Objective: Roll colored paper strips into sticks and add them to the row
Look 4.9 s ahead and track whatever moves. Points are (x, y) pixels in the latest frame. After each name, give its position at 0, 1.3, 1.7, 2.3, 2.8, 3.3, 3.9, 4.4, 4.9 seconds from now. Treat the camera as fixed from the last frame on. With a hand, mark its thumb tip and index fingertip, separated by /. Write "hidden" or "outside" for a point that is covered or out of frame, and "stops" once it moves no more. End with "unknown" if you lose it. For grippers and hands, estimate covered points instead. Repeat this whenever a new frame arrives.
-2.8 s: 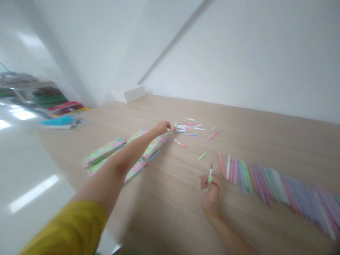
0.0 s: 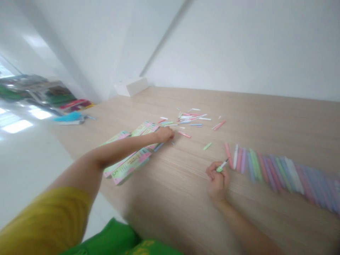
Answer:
green pen body with white refill: (221, 168) (217, 175) (207, 170) (210, 180) (208, 182) (208, 182) (206, 188) (225, 181) (233, 171)
short green pen tube: (207, 146) (207, 146) (207, 146) (207, 146) (207, 146) (207, 146) (207, 146) (207, 146) (197, 151)
left hand: (169, 139)/(172, 138) (181, 155)/(182, 159) (188, 167)/(188, 171) (189, 171)/(192, 176) (190, 174)/(192, 178) (190, 175)/(193, 175) (208, 194)/(203, 159) (204, 138)/(201, 137) (205, 147)/(210, 139)
right hand: (213, 171)/(212, 172) (213, 173)/(214, 179) (210, 172)/(210, 174) (213, 181)/(215, 186) (211, 182)/(215, 188) (209, 182)/(214, 188) (203, 188)/(205, 195) (221, 182)/(221, 189) (228, 174)/(227, 180)

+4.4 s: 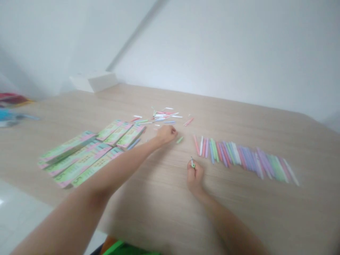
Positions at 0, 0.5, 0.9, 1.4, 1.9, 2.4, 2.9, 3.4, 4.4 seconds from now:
green pen body with white refill: (193, 165) (199, 157) (186, 160) (180, 163) (181, 164) (180, 160) (184, 160) (182, 159) (177, 165)
short green pen tube: (180, 140) (171, 145) (163, 150) (167, 152) (168, 153) (172, 148) (177, 154) (177, 151) hidden
left hand: (177, 133)/(174, 132) (178, 141)/(182, 133) (161, 145)/(161, 144) (163, 147)/(164, 146) (163, 146)/(165, 146) (176, 147)/(170, 143) (185, 156)/(185, 157) (182, 153)/(179, 148) (176, 166)/(177, 166)
right hand: (190, 167)/(191, 172) (196, 160)/(195, 165) (188, 162)/(187, 166) (184, 163)/(185, 168) (185, 164)/(185, 168) (183, 163)/(185, 169) (185, 162)/(186, 164) (184, 162)/(185, 158) (183, 166)/(180, 167)

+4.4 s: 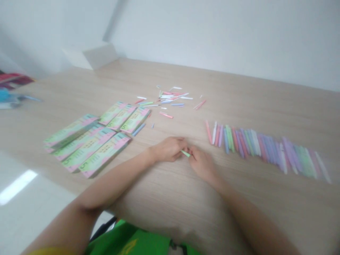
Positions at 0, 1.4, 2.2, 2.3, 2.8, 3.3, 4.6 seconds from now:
green pen body with white refill: (186, 154) (186, 155) (187, 155) (188, 156) (188, 158) (178, 122) (209, 136)
short green pen tube: hidden hidden hidden hidden hidden (181, 115) (210, 127)
left hand: (185, 154)/(186, 155) (185, 152)/(185, 150) (187, 153)/(188, 154) (188, 151)/(188, 154) (183, 158)/(184, 158) (175, 132)/(173, 125) (180, 103)/(181, 101)
right hand: (192, 155)/(189, 156) (192, 157)/(191, 154) (192, 158)/(191, 158) (191, 159)/(190, 159) (191, 159)/(190, 159) (176, 175)/(173, 167) (199, 157)/(193, 155)

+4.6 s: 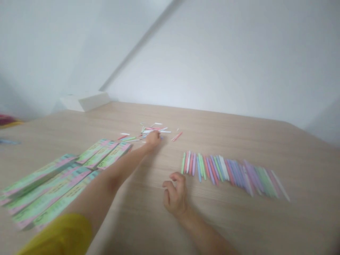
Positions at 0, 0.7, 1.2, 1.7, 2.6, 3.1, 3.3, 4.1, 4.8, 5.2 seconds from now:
light blue pen barrel: (157, 138) (157, 138) (157, 138) (157, 138) (157, 210) (178, 180) (176, 188) (180, 184) (181, 191) (174, 198)
left hand: (158, 136)/(159, 135) (138, 134)/(141, 134) (147, 132)/(145, 132) unknown
right hand: (169, 188)/(164, 186) (172, 182)/(166, 182) (172, 181)/(167, 184) (171, 183)/(167, 186) (150, 213)/(147, 210) (173, 182)/(173, 180) (171, 187)/(169, 188) (172, 183)/(170, 184) (166, 185)/(166, 181) (152, 203)/(154, 212)

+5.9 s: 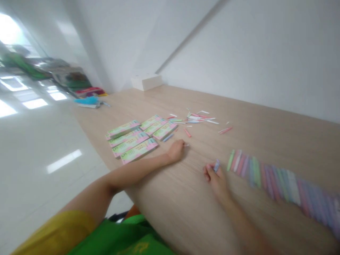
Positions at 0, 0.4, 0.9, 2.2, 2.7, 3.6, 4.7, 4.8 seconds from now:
light blue pen barrel: (217, 166) (212, 168) (216, 171) (215, 172) (209, 176) (208, 176) (208, 179) (209, 180)
tiny blue pen plunger: (186, 145) (202, 172) (204, 174) (203, 175) (198, 170) (200, 171) (199, 173) (199, 174)
left hand: (185, 146)/(185, 147) (202, 170)/(199, 173) (203, 172)/(200, 174) (201, 173)/(199, 174) (198, 165)/(195, 166) (199, 166)/(198, 167) (199, 169)/(198, 170) (200, 170)/(198, 171)
right hand: (208, 164)/(207, 170) (203, 169)/(206, 173) (207, 170)/(210, 175) (206, 174)/(207, 177) (201, 173)/(202, 173) (201, 173)/(199, 178) (209, 180)/(207, 178) (209, 179)/(208, 179)

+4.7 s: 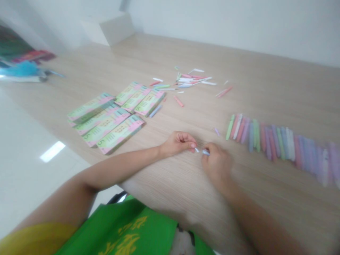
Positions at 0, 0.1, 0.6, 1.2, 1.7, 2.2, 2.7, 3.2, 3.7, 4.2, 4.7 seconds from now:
light blue pen barrel: (206, 152) (207, 153) (202, 154) (200, 153) (198, 149) (205, 149) (213, 159) (212, 153) (206, 160) stops
tiny blue pen plunger: (197, 149) (197, 151) (198, 153) (196, 150) (194, 149) (190, 138) (196, 150) (197, 149) (199, 161) stops
left hand: (198, 146)/(196, 146) (198, 148)/(196, 147) (199, 154)/(197, 150) (200, 153)/(196, 150) (198, 149)/(198, 146) (192, 137)/(189, 139) (197, 156)/(194, 150) (196, 151)/(194, 148) (199, 166)/(195, 164) (198, 169)/(194, 167) (199, 173)/(200, 166)
right hand: (207, 153)/(205, 151) (207, 152)/(206, 151) (204, 153)/(206, 153) (200, 152)/(202, 154) (200, 150)/(201, 153) (205, 149)/(203, 150) (200, 151)/(202, 157) (215, 143)/(209, 151) (204, 146)/(205, 158) (211, 144)/(209, 162) (207, 146)/(206, 159)

